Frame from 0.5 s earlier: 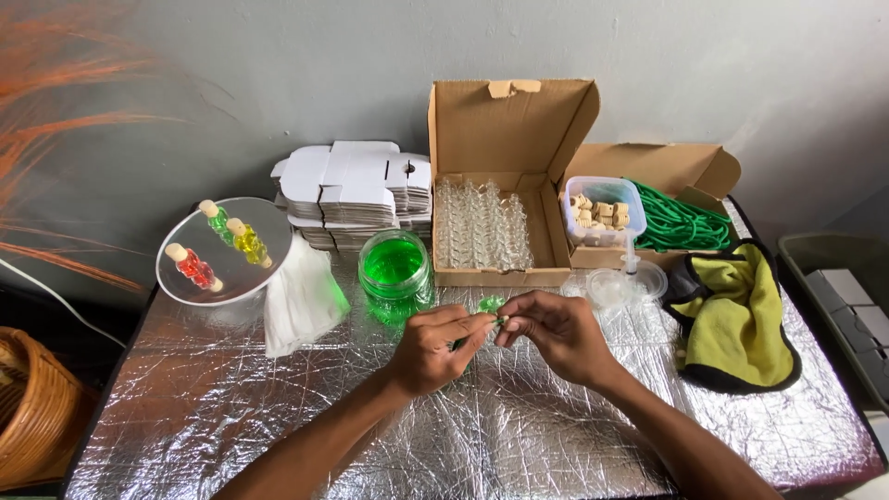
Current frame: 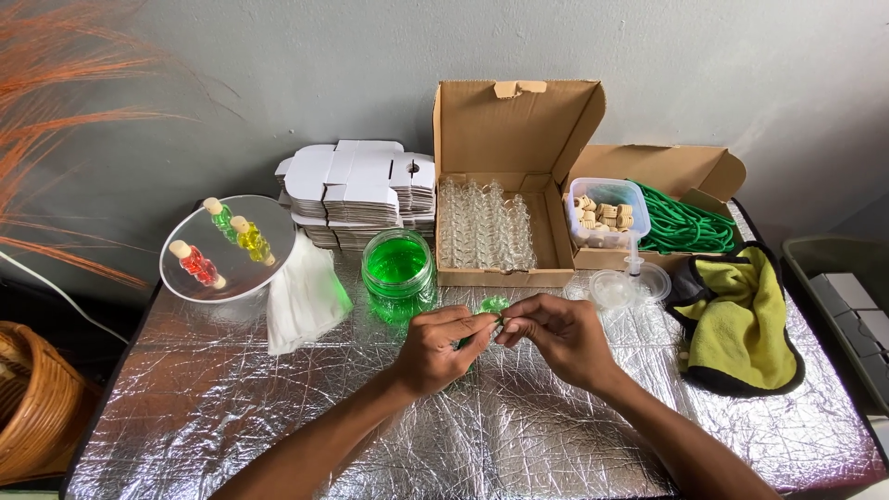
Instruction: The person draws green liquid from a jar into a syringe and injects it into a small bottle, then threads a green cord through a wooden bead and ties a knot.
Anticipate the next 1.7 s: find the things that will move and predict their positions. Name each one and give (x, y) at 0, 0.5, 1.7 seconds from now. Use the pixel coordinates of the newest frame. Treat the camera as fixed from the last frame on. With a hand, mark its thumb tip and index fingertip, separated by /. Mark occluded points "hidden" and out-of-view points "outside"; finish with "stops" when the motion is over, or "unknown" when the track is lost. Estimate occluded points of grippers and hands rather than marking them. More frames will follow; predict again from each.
green cord: (465, 340) (495, 327) (568, 288)
right hand: (510, 326)/(504, 316) (508, 320)/(503, 316) (671, 235)/(670, 241)

